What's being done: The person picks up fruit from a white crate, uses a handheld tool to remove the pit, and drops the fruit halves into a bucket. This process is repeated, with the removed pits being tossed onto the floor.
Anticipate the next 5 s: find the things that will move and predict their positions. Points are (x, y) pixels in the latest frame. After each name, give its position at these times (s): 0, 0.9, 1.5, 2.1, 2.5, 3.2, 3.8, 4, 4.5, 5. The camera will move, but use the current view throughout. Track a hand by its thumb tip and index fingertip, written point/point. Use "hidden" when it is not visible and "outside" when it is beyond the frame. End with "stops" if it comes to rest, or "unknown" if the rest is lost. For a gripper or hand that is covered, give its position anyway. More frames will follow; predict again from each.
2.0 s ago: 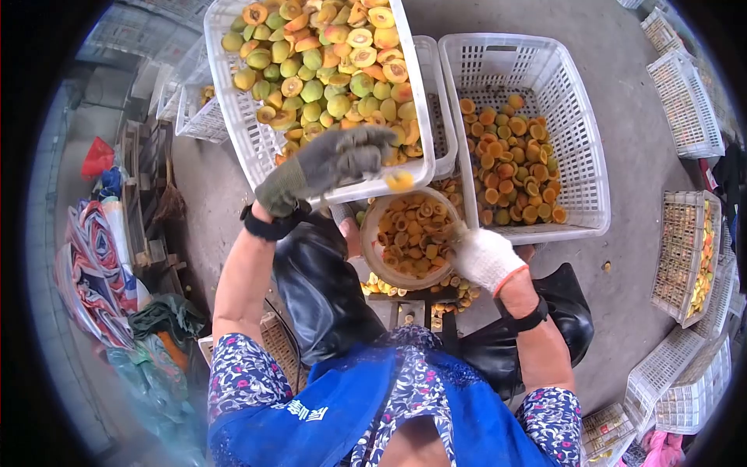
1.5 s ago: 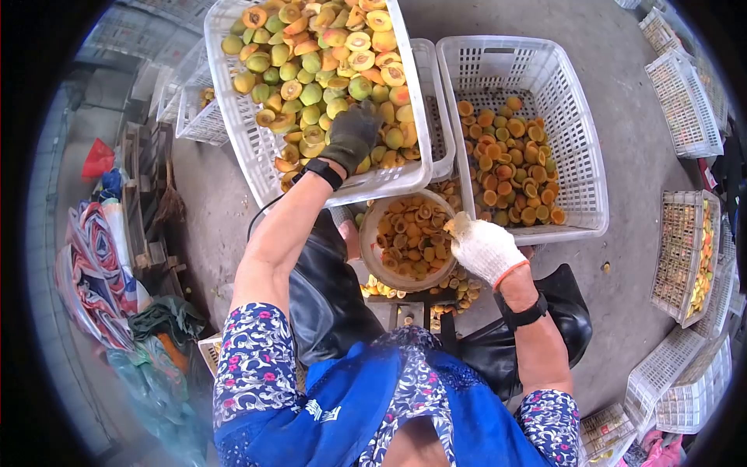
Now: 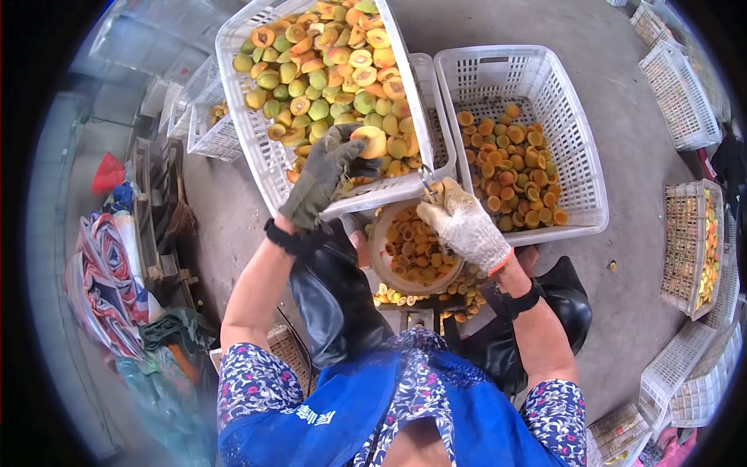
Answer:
metal pitting tool with wrapped handle: (433, 190) (418, 192) (403, 227) (429, 237) (431, 194) (413, 193) (405, 206) (406, 207) (400, 274) (423, 244)
yellow-orange peach half: (369, 142) (409, 175) (401, 210) (513, 126) hidden hidden hidden hidden hidden hidden
yellow peach half: hidden hidden hidden hidden (377, 159) (400, 177) (397, 189) (397, 190) (363, 207) hidden
left hand: (364, 141)/(369, 135) (391, 164)/(409, 160) (393, 173)/(411, 200) (391, 155)/(384, 144) (372, 160)/(373, 147) (380, 163)/(406, 156) (374, 166)/(405, 169) (376, 161)/(410, 177) (342, 179)/(371, 197) (391, 161)/(385, 153)
right hand: (425, 216)/(432, 201) (419, 222)/(418, 214) (395, 246)/(393, 247) (430, 257)/(432, 250) (429, 220)/(428, 211) (414, 237)/(413, 213) (410, 239)/(407, 225) (408, 238)/(408, 225) (417, 292)/(419, 292) (427, 264)/(429, 263)

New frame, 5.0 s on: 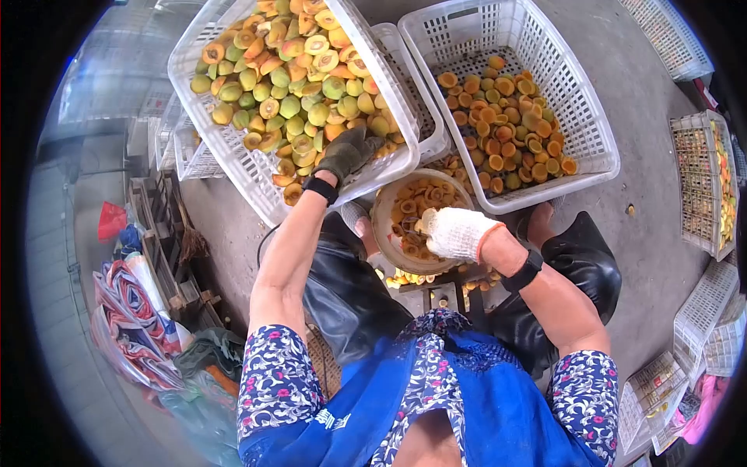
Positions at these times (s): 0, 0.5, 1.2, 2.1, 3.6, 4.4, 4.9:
metal pitting tool with wrapped handle: (425, 223) (404, 167) (403, 179) (430, 229) (417, 171) (402, 185) (406, 187)
yellow-green peach half: hidden (369, 145) (393, 164) (349, 123) hidden hidden hidden
left hand: (374, 142)/(367, 134) (349, 136)/(374, 124) (368, 140)/(405, 139) (288, 109)/(331, 94) (385, 160)/(388, 139) (365, 140)/(396, 142) (367, 143)/(400, 145)
right hand: (432, 243)/(435, 242) (405, 205)/(406, 193) (401, 216)/(406, 206) (433, 242)/(433, 234) (413, 198)/(415, 181) (406, 216)/(404, 204) (410, 212)/(409, 204)

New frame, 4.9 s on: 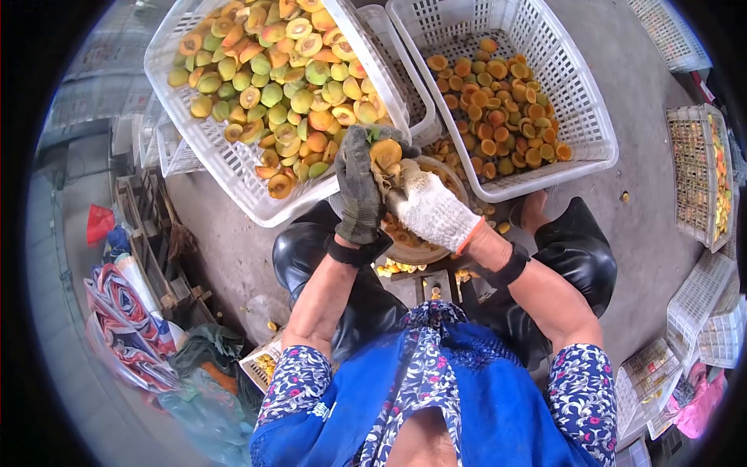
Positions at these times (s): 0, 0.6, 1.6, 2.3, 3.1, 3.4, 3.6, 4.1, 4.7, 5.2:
metal pitting tool with wrapped handle: (397, 177) (374, 203) (413, 223) (392, 155) (390, 174) (380, 200) (383, 241) (410, 215) (392, 163) (394, 164)
peach half with green leaf: (386, 155) (358, 178) hidden hidden hidden hidden hidden hidden hidden hidden
yellow-green peach half: hidden hidden hidden (373, 134) (374, 157) (371, 177) (317, 176) (543, 78) hidden hidden
left hand: (354, 132)/(390, 133) (332, 148)/(364, 163) (366, 116)/(362, 102) (347, 128)/(365, 108) (334, 128)/(378, 135) (343, 139)/(373, 175) (279, 154)/(306, 163) (364, 130)/(357, 121) (332, 147)/(369, 135) (337, 140)/(376, 130)
right hand: (401, 203)/(400, 194) (377, 225)/(381, 234) (415, 246)/(421, 243) (400, 191)/(392, 176) (398, 205)/(391, 191) (382, 223)/(383, 219) (398, 259)/(387, 256) (415, 239)/(422, 235) (389, 200)/(389, 178) (405, 198)/(406, 187)

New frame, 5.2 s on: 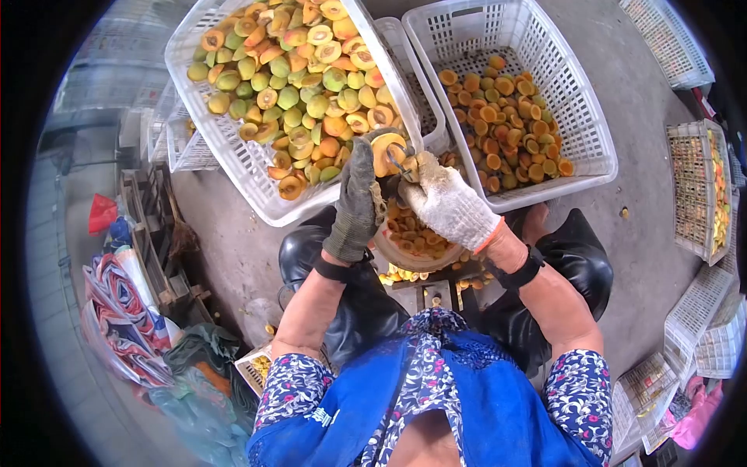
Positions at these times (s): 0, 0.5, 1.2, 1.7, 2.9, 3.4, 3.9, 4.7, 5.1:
metal pitting tool with wrapped handle: (407, 169) (404, 183) (435, 222) (432, 204) (403, 174) (404, 186) (418, 239) (414, 181) (409, 164)
orange peach half: (388, 154) (392, 167) (314, 129) hidden hidden hidden hidden hidden hidden
yellow-orange peach half: hidden hidden hidden hidden (387, 163) (390, 172) (340, 183) hidden hidden
yellow peach half: hidden hidden hidden hidden hidden hidden hidden (322, 159) (342, 148)
left hand: (356, 142)/(392, 136) (363, 143)/(402, 146) (285, 124)/(306, 113) (345, 155)/(335, 140) (368, 149)/(392, 138) (357, 146)/(397, 152) (303, 160)/(345, 161) (321, 168)/(320, 151) (376, 145)/(398, 127)
right hand: (416, 202)/(417, 191) (408, 215)/(410, 211) (445, 237)/(447, 232) (436, 222)/(436, 219) (414, 215)/(411, 195) (410, 204)/(402, 202) (422, 254)/(425, 242) (407, 203)/(411, 200) (403, 182)/(401, 168)

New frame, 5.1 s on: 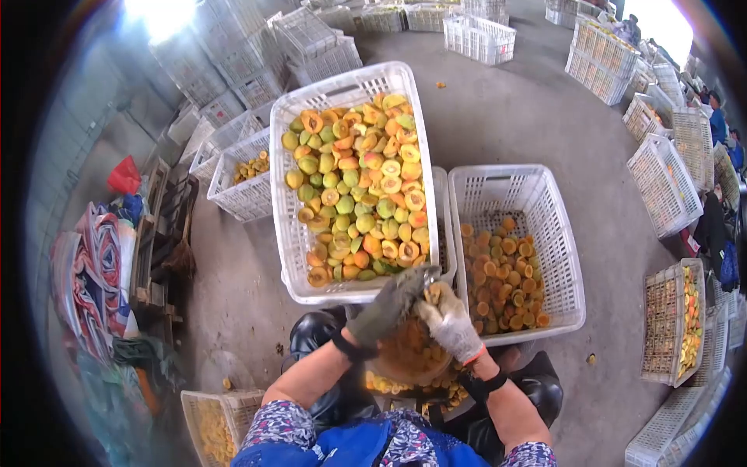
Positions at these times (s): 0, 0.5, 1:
yellow peach half: (387, 265) (420, 262) (427, 275)
left hand: (417, 273)/(431, 265) (402, 244)/(431, 247) (414, 257)/(437, 265)

